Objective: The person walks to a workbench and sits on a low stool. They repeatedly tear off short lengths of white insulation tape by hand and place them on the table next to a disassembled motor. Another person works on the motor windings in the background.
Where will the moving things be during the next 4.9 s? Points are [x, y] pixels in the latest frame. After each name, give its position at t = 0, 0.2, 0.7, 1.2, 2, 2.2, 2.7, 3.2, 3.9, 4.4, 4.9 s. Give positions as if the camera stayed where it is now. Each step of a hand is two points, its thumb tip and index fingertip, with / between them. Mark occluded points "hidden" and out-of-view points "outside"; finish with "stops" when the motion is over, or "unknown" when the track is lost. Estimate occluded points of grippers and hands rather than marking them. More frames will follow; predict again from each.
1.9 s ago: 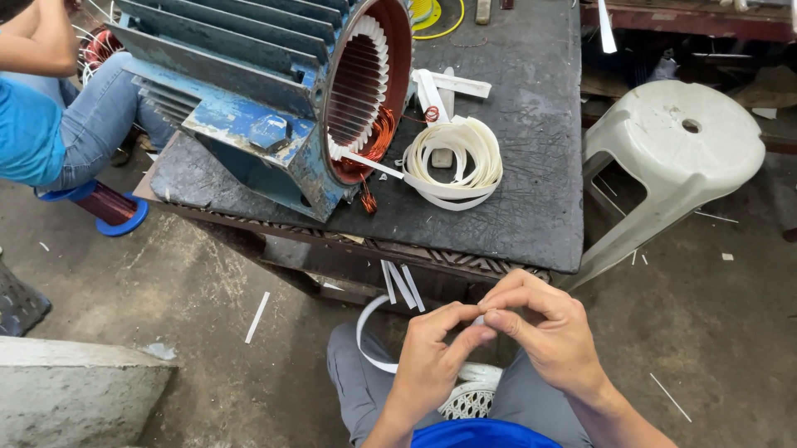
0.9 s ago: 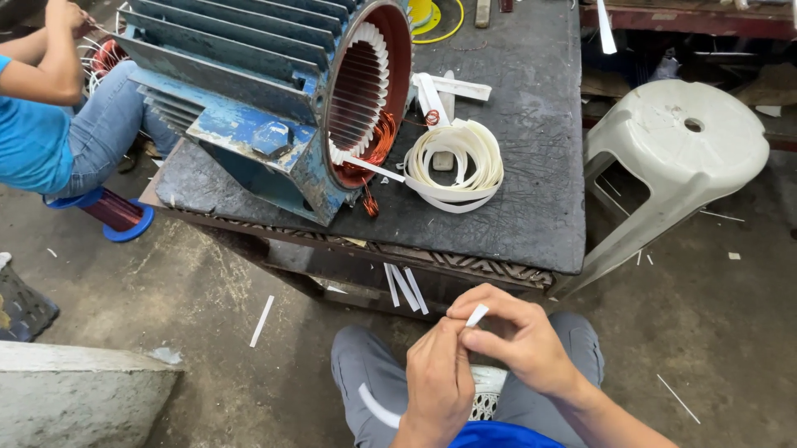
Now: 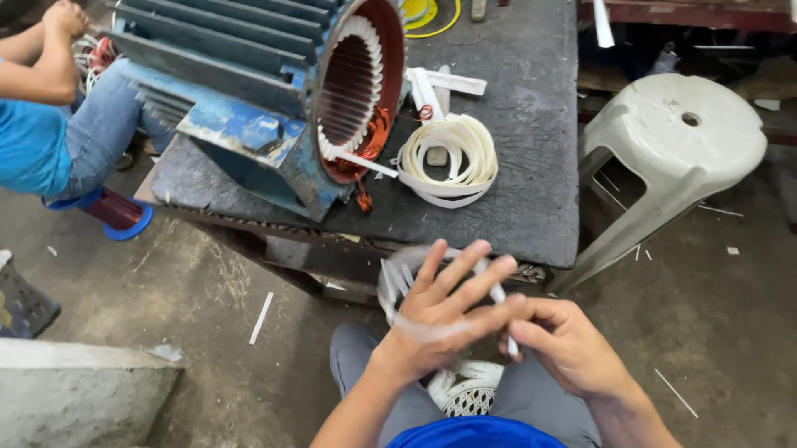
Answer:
white insulation strip: [417, 255] [438, 290] [400, 276] [429, 261] [445, 237] [466, 231] [507, 222] [485, 261] [496, 256] [484, 283] [495, 280]
left hand: [501, 318]/[521, 298] [480, 328]/[486, 311] [476, 311]/[493, 314] [481, 318]/[481, 344] [470, 310]/[489, 319] [477, 315]/[490, 329] [470, 346]/[482, 355] [482, 319]/[488, 334] [485, 335]/[481, 360] [477, 315]/[486, 330] [486, 318]/[491, 342]
right hand: [510, 325]/[502, 338] [503, 314]/[499, 332] [509, 314]/[505, 310] [484, 308]/[479, 304] [475, 305]/[454, 300] [476, 301]/[465, 303] [487, 289]/[479, 285] [476, 311]/[459, 302] [486, 297]/[479, 302] [482, 307]/[467, 305] [487, 300]/[471, 307]

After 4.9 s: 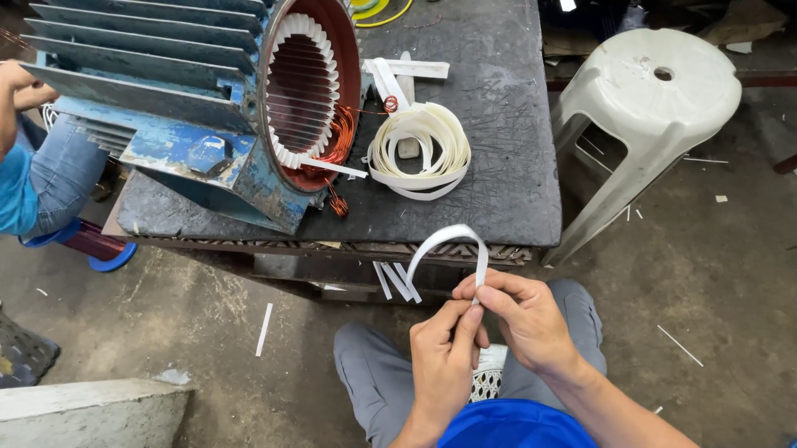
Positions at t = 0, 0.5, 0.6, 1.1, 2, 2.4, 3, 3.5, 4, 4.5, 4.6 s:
white insulation strip: [482, 268] [475, 274] [469, 273] [474, 279] [471, 294] [482, 297] [471, 292] [477, 300] [462, 300] [467, 310] [466, 311]
left hand: [477, 308]/[486, 331] [474, 306]/[484, 304] [472, 293]/[484, 303] [471, 299]/[482, 313] [472, 305]/[486, 320] [481, 313]/[494, 324] [470, 301]/[483, 322] [475, 316]/[491, 329] [467, 309]/[487, 314] [470, 324]/[485, 339] [469, 326]/[486, 338]
right hand: [477, 289]/[462, 297] [476, 272]/[461, 275] [471, 274]/[453, 277] [469, 283]/[452, 286] [470, 300]/[457, 291] [486, 281]/[472, 283] [473, 296]/[455, 289] [483, 276]/[473, 275] [461, 308]/[443, 298] [471, 288]/[467, 290] [472, 282]/[468, 287]

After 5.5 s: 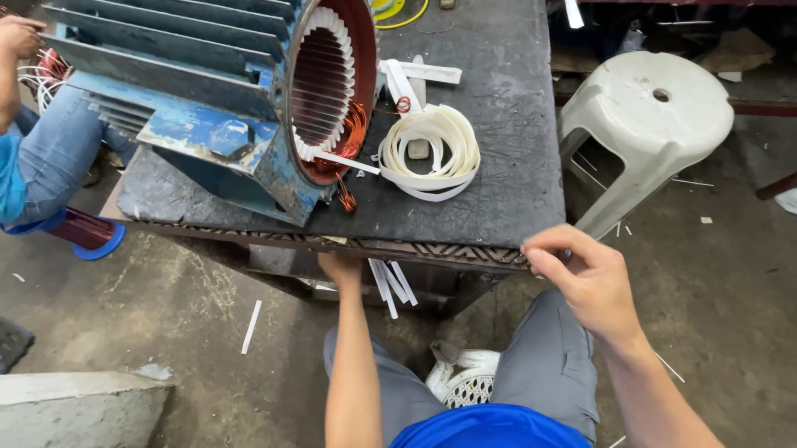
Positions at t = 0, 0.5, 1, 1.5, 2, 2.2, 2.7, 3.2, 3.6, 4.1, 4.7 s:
white insulation strip: hidden [419, 189] [408, 143] [432, 286] [423, 291] [404, 322] [436, 302] [466, 372] [488, 409] [469, 376] [474, 383]
left hand: [363, 267]/[365, 275] [415, 348]/[418, 348] [408, 324]/[412, 320] [428, 336]/[449, 320] [449, 329]/[460, 321] [457, 336]/[465, 318] [468, 341]/[466, 331] [450, 332]/[453, 333] [442, 318]/[447, 324] [449, 322]/[466, 318] [438, 312]/[461, 320]
right hand: [527, 250]/[525, 249] [434, 185]/[444, 181] [447, 162]/[448, 160] [487, 308]/[478, 312] [482, 324]/[471, 311] [469, 329]/[465, 319] [457, 341]/[462, 341] [461, 341]/[455, 343] [466, 332]/[464, 347] [454, 332]/[459, 356] [460, 336]/[456, 356]

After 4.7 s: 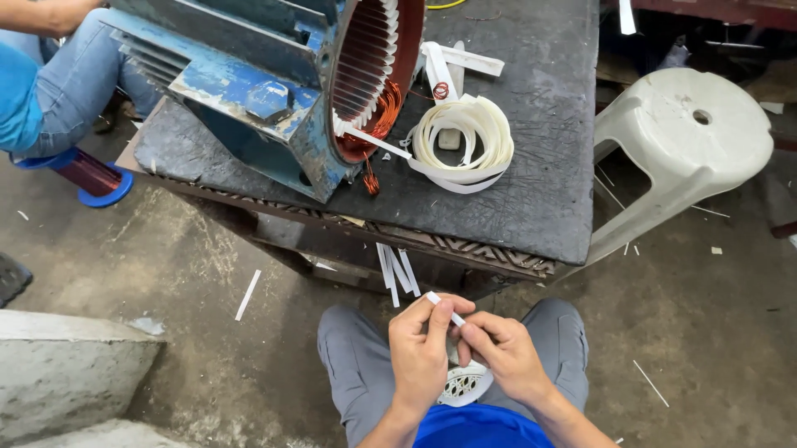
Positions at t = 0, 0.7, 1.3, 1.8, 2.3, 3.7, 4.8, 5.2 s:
white insulation strip: [473, 373] [491, 352] [476, 364] [504, 361] [473, 284] [518, 323] [512, 314] [505, 318]
left hand: [447, 299]/[469, 309] [398, 291]/[418, 286] [465, 364]/[454, 386] [473, 367]/[458, 393] [470, 323]/[489, 334] [492, 344]/[506, 359] [489, 325]/[503, 334] [482, 330]/[495, 341]
right hand: [463, 325]/[456, 344] [470, 346]/[471, 364] [462, 362]/[484, 360] [509, 357]/[537, 365] [576, 316]/[564, 313] [500, 296]/[476, 298] [502, 281]/[485, 282] [527, 251]/[518, 251]

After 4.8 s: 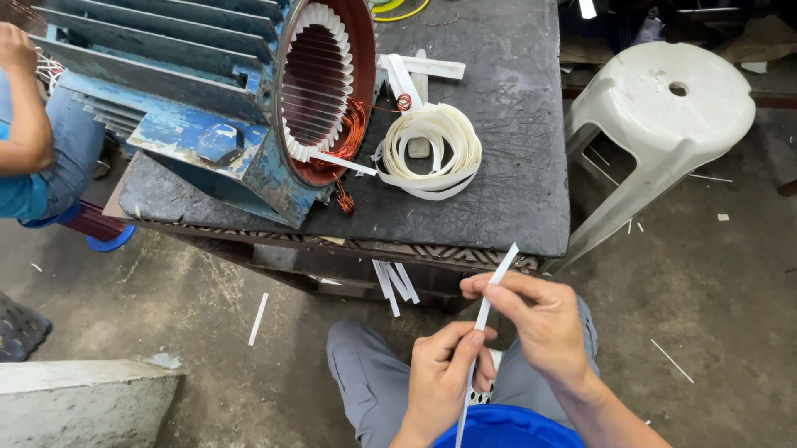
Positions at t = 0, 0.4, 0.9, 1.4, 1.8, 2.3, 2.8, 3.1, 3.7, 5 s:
white insulation strip: [479, 326] [472, 331] [355, 321] [396, 304] [397, 284] stops
white insulation strip: hidden hidden hidden hidden hidden [468, 79] [437, 340] [424, 320] [417, 318] [394, 404]
left hand: [480, 331]/[496, 338] [473, 337]/[489, 346] [373, 314]/[378, 310] [367, 242]/[370, 249] [365, 268]/[363, 274] [424, 333]/[428, 337] [427, 313]/[454, 308] [476, 330]/[494, 335] [498, 342]/[493, 328] [472, 333]/[481, 341]
right hand: [488, 285]/[472, 288] [509, 253]/[499, 253] [429, 382]/[416, 356] [448, 379]/[442, 361] [471, 270]/[462, 259] [498, 126]/[500, 124] [470, 367]/[474, 372] [501, 330]/[492, 323] [483, 328]/[481, 318] [474, 331]/[470, 330]

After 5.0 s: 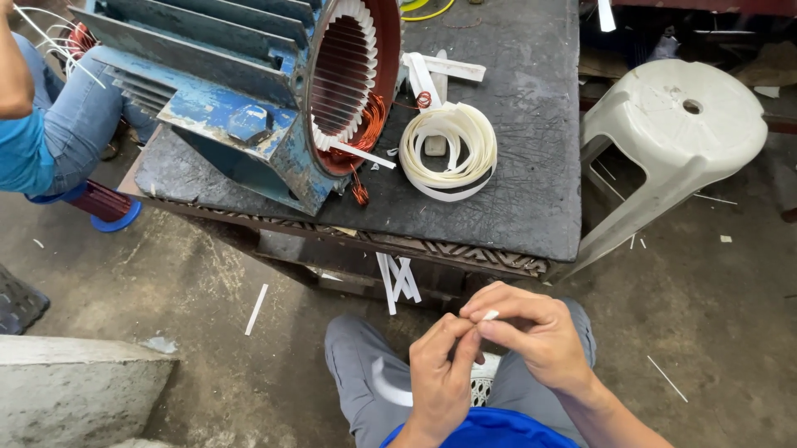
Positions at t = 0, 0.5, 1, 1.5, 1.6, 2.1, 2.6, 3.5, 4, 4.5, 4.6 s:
white insulation strip: [396, 393] [397, 368] [422, 287] [407, 291] [402, 316] [436, 306] [486, 231] [487, 261] [503, 265] [485, 281] [488, 295]
left hand: [477, 329]/[485, 337] [476, 337]/[483, 333] [500, 351]/[502, 335] [474, 313]/[489, 318] [482, 317]/[495, 320] [486, 328]/[491, 342] [470, 360]/[479, 370] [485, 322]/[495, 339] [487, 341]/[495, 359] [482, 328]/[489, 343] [481, 322]/[493, 338]
right hand: [479, 327]/[476, 326] [588, 273]/[574, 282] [515, 327]/[509, 343] [508, 321]/[509, 324] [508, 324]/[499, 305] [492, 310]/[476, 305] [493, 297]/[480, 295] [488, 327]/[460, 303] [491, 306]/[474, 307] [472, 311]/[455, 305] [478, 319]/[455, 301]

